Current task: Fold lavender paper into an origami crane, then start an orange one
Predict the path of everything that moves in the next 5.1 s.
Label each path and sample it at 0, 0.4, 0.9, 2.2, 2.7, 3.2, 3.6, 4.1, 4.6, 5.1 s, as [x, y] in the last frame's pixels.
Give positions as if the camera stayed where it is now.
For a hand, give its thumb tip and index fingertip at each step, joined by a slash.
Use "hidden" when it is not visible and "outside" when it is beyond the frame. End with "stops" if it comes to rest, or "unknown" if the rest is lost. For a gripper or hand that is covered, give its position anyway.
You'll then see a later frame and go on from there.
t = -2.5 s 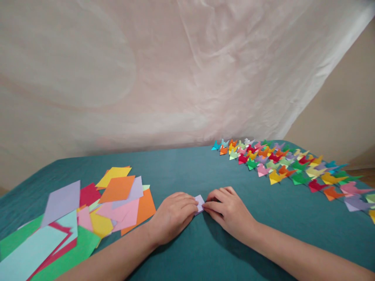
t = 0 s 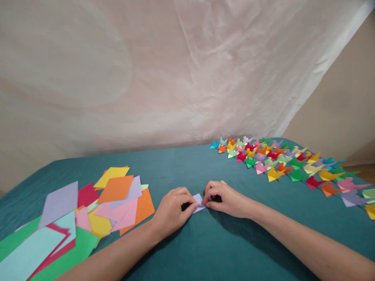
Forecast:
left hand: [197, 205]/[199, 208] [197, 204]/[198, 207] [195, 208]/[199, 207] [194, 208]/[199, 207] [201, 229]/[201, 208] [206, 244]/[201, 209] [206, 244]/[201, 208] [206, 242]/[201, 207] stops
right hand: [208, 205]/[204, 206] [204, 203]/[205, 206] [205, 204]/[206, 205] [209, 211]/[201, 209] [208, 212]/[202, 211] [208, 212]/[201, 210] stops

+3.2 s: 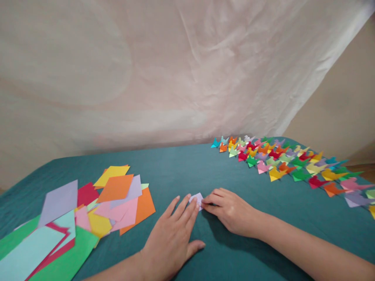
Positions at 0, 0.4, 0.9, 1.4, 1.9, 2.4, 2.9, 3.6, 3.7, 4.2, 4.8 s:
right hand: [210, 212]/[202, 210] [210, 212]/[201, 209] [211, 212]/[202, 209] [211, 212]/[202, 209] [212, 212]/[204, 210] [215, 205]/[203, 208] [211, 210]/[203, 208] [210, 211]/[201, 209] stops

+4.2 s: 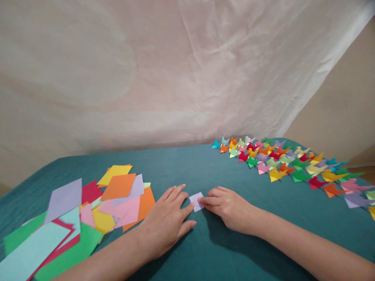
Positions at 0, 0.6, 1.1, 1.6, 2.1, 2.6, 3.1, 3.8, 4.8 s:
folded lavender paper: [197, 201] [199, 200] [199, 201] [200, 201] [199, 201] [197, 201] [199, 200] [203, 203] [206, 197]
left hand: [196, 223]/[196, 208] [198, 218]/[202, 203] [199, 218]/[201, 203] [199, 216]/[201, 205] [194, 210]/[199, 208] [197, 207]/[195, 196] [198, 206]/[195, 194] [202, 205]/[201, 209] [202, 204]/[203, 205]
right hand: [209, 210]/[201, 208] [208, 208]/[204, 207] [211, 209]/[207, 209] [216, 199]/[204, 204] [211, 205]/[202, 206] [213, 205]/[203, 208] [208, 207]/[208, 199] [207, 205]/[207, 209] [210, 200]/[213, 206]

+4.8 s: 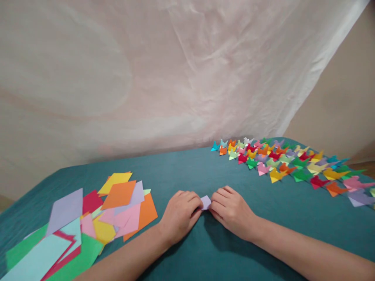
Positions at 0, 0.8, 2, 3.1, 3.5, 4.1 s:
left hand: [202, 209]/[203, 210] [204, 212]/[204, 212] [202, 206]/[203, 210] [206, 214]/[212, 210] [218, 236]/[211, 208] [216, 237]/[210, 209]

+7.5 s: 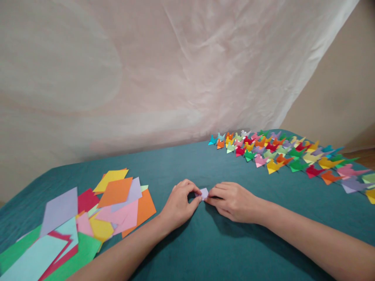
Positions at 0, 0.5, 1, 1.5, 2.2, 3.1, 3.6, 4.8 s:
left hand: [199, 197]/[202, 197] [200, 198]/[201, 198] [200, 208]/[206, 201] [198, 209]/[204, 199] [196, 208]/[200, 201] [196, 208]/[201, 202] [197, 207]/[200, 202] [198, 203]/[202, 199]
right hand: [215, 206]/[205, 204] [215, 207]/[206, 203] [216, 206]/[208, 203] [214, 205]/[207, 202] [216, 206]/[214, 206] [217, 202]/[203, 202] [212, 205]/[209, 203] [208, 197]/[198, 188]

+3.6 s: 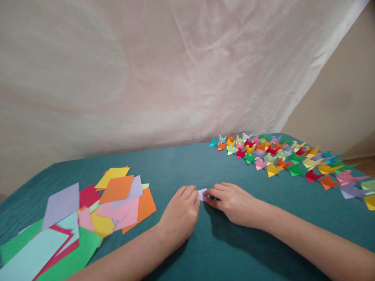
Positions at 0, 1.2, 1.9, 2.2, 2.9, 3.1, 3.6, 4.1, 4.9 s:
left hand: [198, 206]/[201, 201] [198, 203]/[202, 199] [197, 199]/[201, 197] [198, 199]/[202, 195] [198, 200]/[202, 200] [197, 200]/[201, 201] [194, 197]/[199, 199] [198, 196]/[199, 198] [199, 197]/[204, 195]
right hand: [212, 205]/[209, 203] [209, 197]/[199, 188] [214, 197]/[203, 192] [210, 195]/[205, 198] [207, 201]/[205, 202] [207, 200]/[204, 201] [208, 195]/[208, 198] stops

